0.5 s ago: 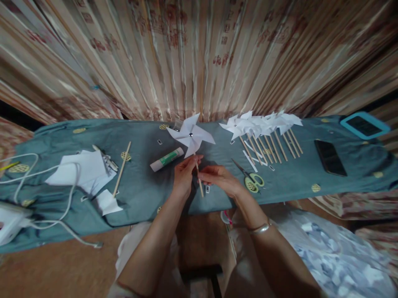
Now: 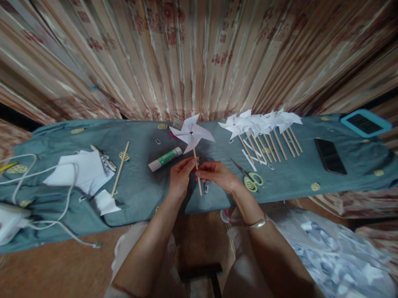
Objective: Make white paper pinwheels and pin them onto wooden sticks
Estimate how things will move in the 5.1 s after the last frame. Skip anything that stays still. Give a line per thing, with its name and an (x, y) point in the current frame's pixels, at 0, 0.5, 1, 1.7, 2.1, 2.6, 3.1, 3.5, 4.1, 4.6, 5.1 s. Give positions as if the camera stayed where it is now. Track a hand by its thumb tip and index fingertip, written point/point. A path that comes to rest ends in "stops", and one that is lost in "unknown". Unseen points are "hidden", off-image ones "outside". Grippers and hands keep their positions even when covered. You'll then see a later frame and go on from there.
white paper pinwheel on a wooden stick: (192, 137) (199, 148) (195, 150) (194, 148) (194, 148) (197, 149) (199, 149) (197, 148) (195, 147) (194, 147) (192, 145)
left hand: (198, 160)/(197, 159) (199, 171)/(197, 171) (196, 174)/(194, 173) (195, 172)/(193, 172) (195, 172)/(194, 172) (196, 172)/(194, 172) (199, 173)/(196, 173) (198, 172)/(195, 172) (196, 172)/(195, 171) stops
right hand: (192, 175)/(197, 176) (222, 139)/(221, 147) (205, 145)/(210, 151) (201, 149)/(205, 151) (198, 153)/(203, 152) (209, 142)/(211, 150) (209, 144)/(212, 146) (206, 146)/(211, 149) (202, 148)/(207, 152) (199, 150)/(204, 153) (202, 145)/(201, 153)

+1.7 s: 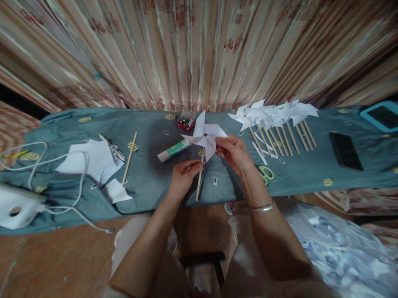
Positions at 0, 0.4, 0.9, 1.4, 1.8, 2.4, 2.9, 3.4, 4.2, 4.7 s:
right hand: (214, 139)/(216, 142) (210, 143)/(213, 142) (222, 131)/(222, 140) (221, 134)/(223, 137) (218, 136)/(222, 140) (214, 138)/(219, 142) (210, 140)/(215, 144) (214, 135)/(212, 144) (222, 132)/(220, 135) (219, 134)/(219, 138)

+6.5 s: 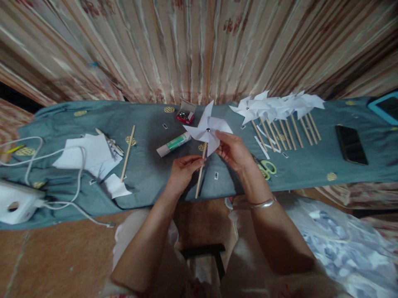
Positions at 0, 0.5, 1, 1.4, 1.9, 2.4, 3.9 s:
right hand: (212, 131)/(213, 136) (210, 131)/(212, 138) (230, 120)/(227, 127) (225, 124)/(227, 130) (219, 129)/(221, 133) (215, 133)/(219, 138) (215, 132)/(215, 137)

